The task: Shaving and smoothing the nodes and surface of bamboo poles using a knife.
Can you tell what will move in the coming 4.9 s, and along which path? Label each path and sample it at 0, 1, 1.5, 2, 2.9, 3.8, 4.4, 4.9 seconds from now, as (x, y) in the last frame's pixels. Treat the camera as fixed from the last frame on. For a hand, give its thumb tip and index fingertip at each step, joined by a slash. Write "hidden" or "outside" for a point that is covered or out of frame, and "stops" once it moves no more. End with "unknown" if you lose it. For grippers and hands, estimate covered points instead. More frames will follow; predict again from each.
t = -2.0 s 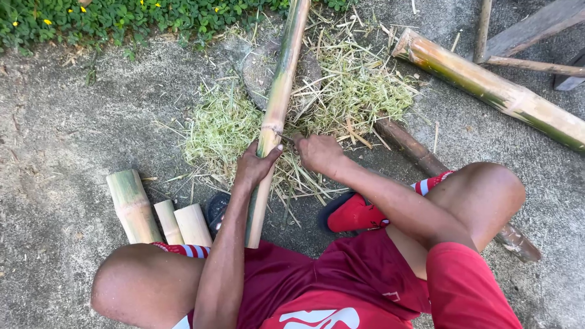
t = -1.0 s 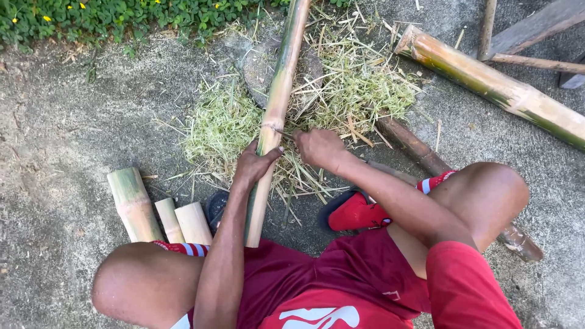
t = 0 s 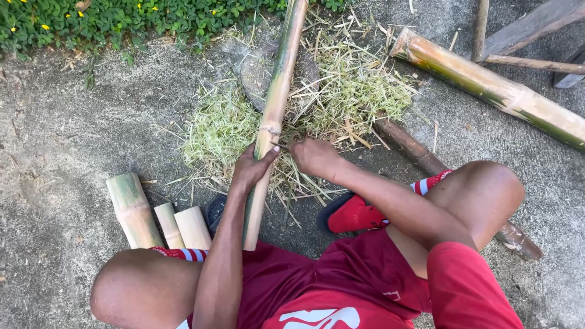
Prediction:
long slender bamboo pole: (272, 119) (153, 86) (152, 98) (140, 147) (152, 170) (151, 164) stops
knife with wooden handle: (286, 147) (325, 154) (318, 142) (309, 125) (255, 121) (257, 122) (272, 113) (240, 132)
left hand: (277, 151)/(262, 145) (225, 97)/(165, 86) (172, 112)/(103, 70) (141, 130)/(27, 160) (103, 170)/(20, 173) (104, 162)/(20, 173) (90, 169)/(8, 178) (99, 170)/(18, 175)
right hand: (299, 151)/(296, 145) (318, 174)/(309, 177) (317, 171)/(313, 163) (315, 165)/(315, 145) (271, 150)/(272, 143) (272, 150)/(274, 140) (285, 144)/(287, 142) (266, 160)/(269, 153)

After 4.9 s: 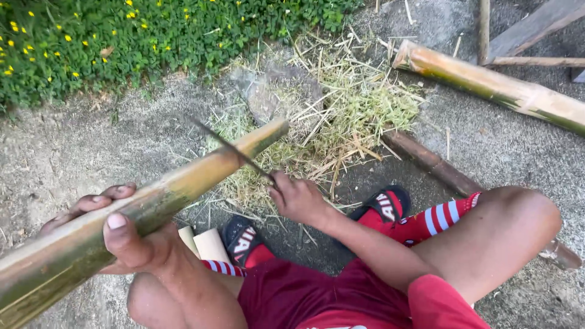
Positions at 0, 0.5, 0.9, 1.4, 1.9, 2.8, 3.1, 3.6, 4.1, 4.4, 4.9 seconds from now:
knife with wooden handle: (247, 159) (261, 141) (248, 155) (257, 145) (256, 150) (234, 169) (256, 146) (231, 168) (251, 151) (245, 162) (248, 159)
left hand: (112, 213)/(49, 222) (111, 210)/(51, 220) (107, 209)/(44, 222) (110, 207)/(49, 220) (107, 205)/(52, 221) (111, 206)/(53, 230) (110, 204)/(67, 228) (105, 201)/(60, 228) (109, 206)/(59, 227) (109, 209)/(47, 233) (101, 211)/(44, 230)
right hand: (273, 182)/(275, 176) (282, 165)/(284, 160) (275, 180)/(277, 170) (281, 177)/(281, 171) (282, 179)/(280, 175) (263, 190)/(265, 177) (278, 182)/(279, 176) (263, 195)/(266, 187) (274, 180)/(276, 177) (272, 184)/(273, 180) (275, 181)/(274, 175)

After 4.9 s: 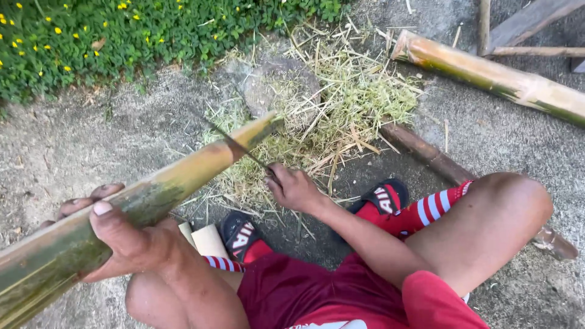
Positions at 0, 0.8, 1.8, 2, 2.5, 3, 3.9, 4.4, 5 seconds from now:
long slender bamboo pole: (155, 196) (152, 200) (159, 192) (160, 186) (157, 186) (156, 191) (156, 173) (153, 188) (159, 186)
knife with wooden handle: (247, 153) (274, 137) (266, 135) (277, 129) (287, 127) (255, 144) (255, 135) (277, 133) (270, 134)
left hand: (98, 203)/(40, 222) (105, 200)/(39, 218) (107, 200)/(40, 216) (105, 197)/(36, 213) (106, 191)/(38, 207) (109, 202)/(42, 213) (105, 193)/(40, 200) (110, 192)/(49, 198) (118, 193)/(55, 198)
right hand: (274, 175)/(273, 169) (294, 166)/(288, 161) (284, 167)/(286, 157) (292, 156)/(291, 156) (305, 157)/(301, 157) (273, 172)/(275, 167) (279, 166)/(282, 161) (293, 162)/(292, 155) (291, 169)/(292, 166)

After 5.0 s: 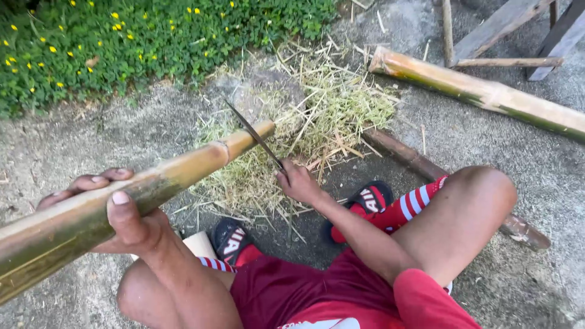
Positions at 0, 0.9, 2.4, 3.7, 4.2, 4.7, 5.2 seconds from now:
knife with wooden handle: (261, 141) (238, 146) (254, 144) (269, 142) (271, 134) (247, 145) (232, 163)
left hand: (115, 194)/(54, 200) (91, 192)/(42, 219) (82, 208)/(42, 221) (72, 195)/(38, 219) (73, 198)/(40, 215) (72, 197)/(35, 217) (84, 193)/(40, 214)
right hand: (282, 174)/(283, 172) (264, 168)/(260, 177) (277, 171)/(274, 174) (285, 163)/(288, 171) (285, 163)/(282, 167) (269, 168)/(266, 165) (255, 184)/(262, 192)

